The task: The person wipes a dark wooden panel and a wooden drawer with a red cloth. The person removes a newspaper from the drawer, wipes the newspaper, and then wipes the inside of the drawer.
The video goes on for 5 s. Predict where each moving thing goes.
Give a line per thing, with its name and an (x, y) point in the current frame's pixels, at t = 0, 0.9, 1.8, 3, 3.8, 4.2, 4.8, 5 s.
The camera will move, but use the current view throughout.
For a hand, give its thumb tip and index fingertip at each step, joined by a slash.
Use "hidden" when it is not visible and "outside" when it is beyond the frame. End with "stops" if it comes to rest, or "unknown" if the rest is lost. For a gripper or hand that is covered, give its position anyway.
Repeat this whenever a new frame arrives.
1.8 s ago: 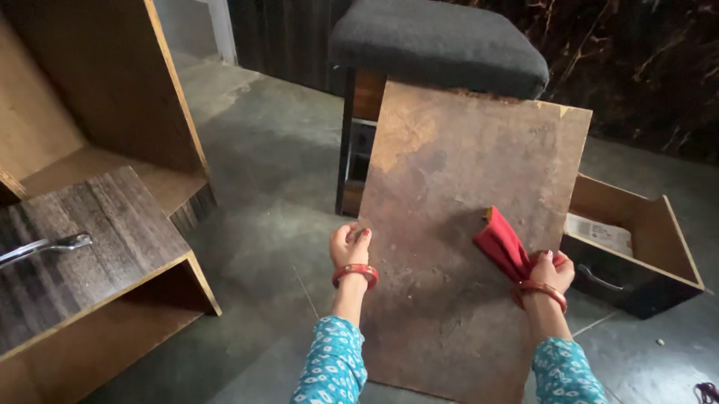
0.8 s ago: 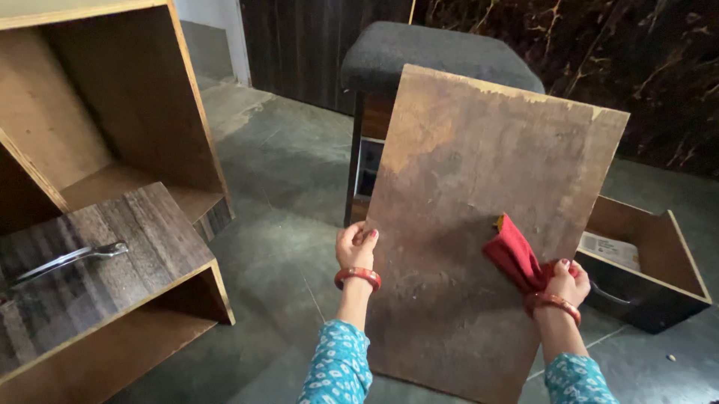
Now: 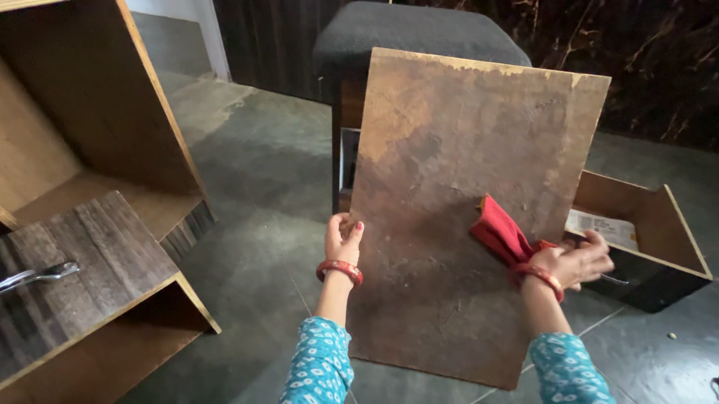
dark brown wooden panel: (461, 218) (462, 208) (457, 213) (453, 249) (453, 198) (446, 201) (445, 197) (447, 194)
red cloth: (503, 235) (422, 196) (374, 260) (483, 146) (566, 140) (549, 143) (398, 200) (441, 139)
left hand: (361, 224)/(351, 217) (364, 225)/(351, 217) (359, 224)/(347, 214) (355, 210)/(356, 201) (350, 175)/(348, 165) (346, 179)/(345, 169) (344, 171)/(347, 171) (344, 172)/(349, 172)
right hand: (565, 243)/(580, 239) (431, 207)/(424, 174) (393, 279)/(370, 263) (483, 173)/(490, 155) (568, 152)/(566, 158) (555, 152)/(546, 154) (428, 218)/(414, 186) (467, 152)/(468, 113)

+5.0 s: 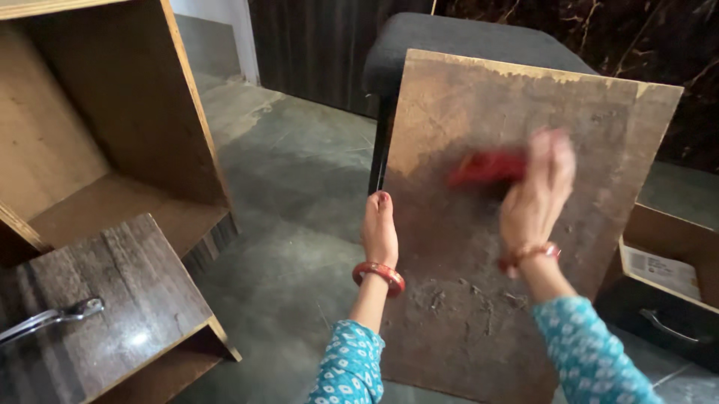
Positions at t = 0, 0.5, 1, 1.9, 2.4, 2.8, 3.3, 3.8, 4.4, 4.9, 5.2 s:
red cloth: (497, 168) (411, 220) (392, 226) (405, 247) (385, 290) (382, 278) (379, 292) (379, 320) (381, 348) (370, 312) (396, 365)
left hand: (383, 197)/(386, 195) (377, 197)/(380, 195) (363, 196)/(383, 213) (366, 234)/(370, 237) (366, 237)/(368, 250) (367, 255)/(373, 255) (358, 273)/(364, 266) (353, 284)/(361, 281) (348, 321)/(352, 323) (327, 322)/(344, 316) (338, 319)/(352, 318)
right hand: (525, 183)/(532, 142) (430, 228)/(410, 207) (415, 258)/(395, 237) (431, 274)/(413, 246) (396, 315)/(376, 292) (399, 301)/(380, 276) (400, 308)/(381, 290) (388, 340)/(368, 324) (387, 372)/(366, 359) (392, 337)/(376, 318) (415, 389)/(401, 378)

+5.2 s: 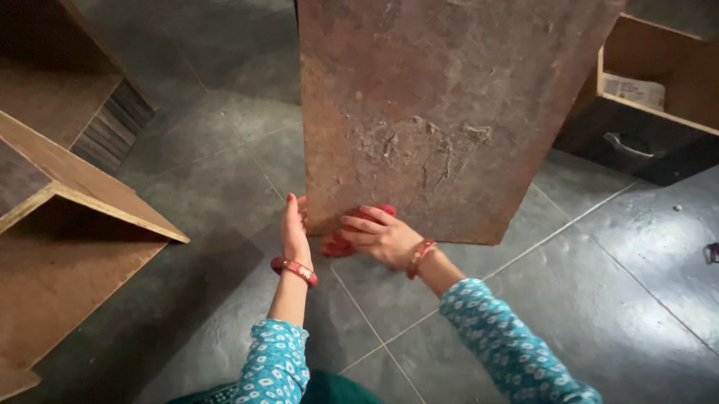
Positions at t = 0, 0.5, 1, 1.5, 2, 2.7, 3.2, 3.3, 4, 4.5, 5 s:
red cloth: (352, 233) (384, 116) (410, 85) (447, 67) (426, 146) (471, 122) (495, 99) (489, 124) (492, 83) (506, 46) outside
left hand: (288, 198)/(307, 197) (340, 163)/(304, 138) (388, 160)/(376, 108) (404, 127)/(405, 52) (395, 99)/(422, 25) (434, 97)/(479, 21) (441, 88)/(492, 11) (442, 85)/(502, 6) (433, 65)/outside (446, 43)/outside (441, 89)/outside
right hand: (372, 252)/(357, 245) (419, 144)/(403, 120) (451, 123)/(435, 97) (486, 101)/(479, 72) (463, 161)/(440, 140) (508, 142)/(486, 114) (535, 136)/(517, 87) (525, 157)/(503, 113) (523, 96)/(509, 68) (529, 89)/(506, 30) outside

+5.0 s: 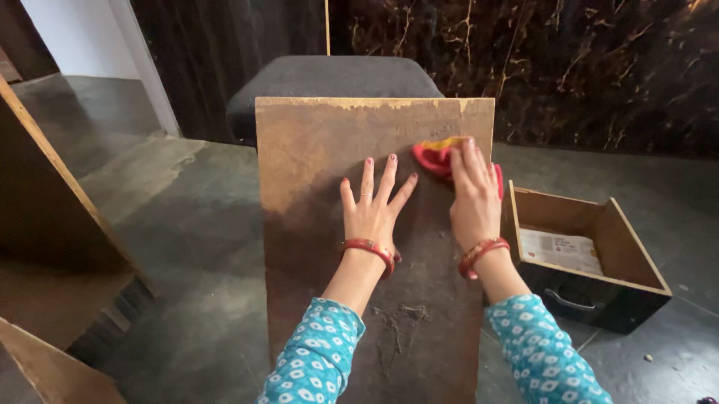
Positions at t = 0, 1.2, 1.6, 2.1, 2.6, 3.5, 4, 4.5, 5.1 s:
red cloth: (447, 160) (436, 316) (440, 284) (418, 278) (427, 310) (378, 311) (395, 394) (414, 313) (434, 273)
left hand: (393, 260)/(414, 178) (383, 282)/(414, 228) (398, 301)/(420, 272) (372, 316)/(387, 288) (358, 328)/(373, 300) (331, 346)/(346, 308) (324, 397)/(337, 372) (353, 360)/(374, 327) (403, 350)/(413, 311)
right hand: (466, 192)/(456, 150) (463, 328)/(437, 295) (462, 307)/(443, 278) (445, 304)/(425, 277) (453, 330)/(434, 304) (373, 326)/(354, 299) outside (431, 333)/(412, 304) (464, 300)/(450, 270)

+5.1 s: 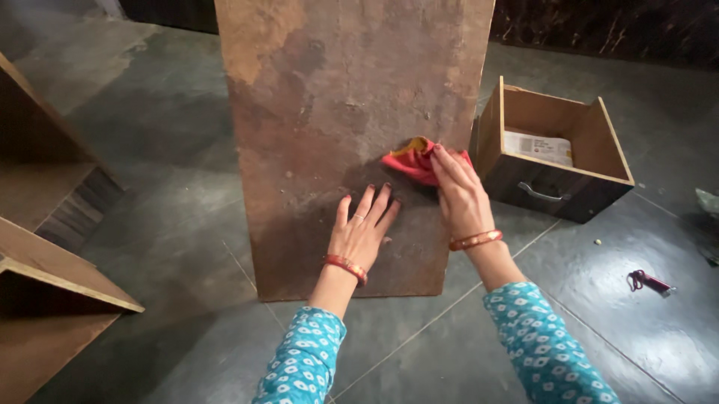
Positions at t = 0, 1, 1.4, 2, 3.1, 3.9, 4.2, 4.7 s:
red cloth: (419, 162) (415, 234) (456, 253) (428, 252) (365, 203) (350, 206) (339, 151) (339, 198)
left hand: (385, 236)/(396, 200) (381, 250)/(393, 233) (367, 262)/(390, 230) (355, 264)/(385, 238) (327, 237)/(325, 212) (313, 218)/(317, 192) (303, 222)/(321, 198) (309, 214)/(318, 208)
right hand: (446, 188)/(435, 157) (422, 261)/(431, 235) (431, 271)/(455, 257) (409, 276)/(427, 263) (372, 232)/(363, 207) (338, 227)/(321, 211) (363, 163)/(348, 144) (340, 221)/(320, 213)

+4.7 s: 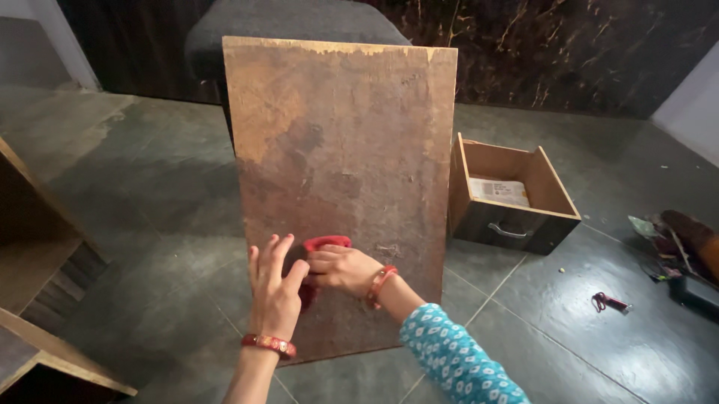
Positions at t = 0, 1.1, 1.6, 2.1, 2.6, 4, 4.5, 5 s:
dark brown wooden panel: (343, 204) (338, 230) (331, 229) (218, 295) outside outside outside hidden
red cloth: (321, 251) (432, 264) (437, 252) (387, 256) (250, 298) (185, 329) (170, 319) (196, 331)
left hand: (294, 270)/(303, 264) (277, 277)/(242, 273) (250, 296)/(201, 292) (132, 387)/(50, 403) outside outside outside outside
right hand: (324, 274)/(304, 268) (444, 262)/(440, 250) (440, 248)/(440, 241) (391, 253)/(390, 244) (245, 300)/(255, 289) (197, 324)/(192, 307) (202, 318)/(197, 297) (176, 310)/(195, 293)

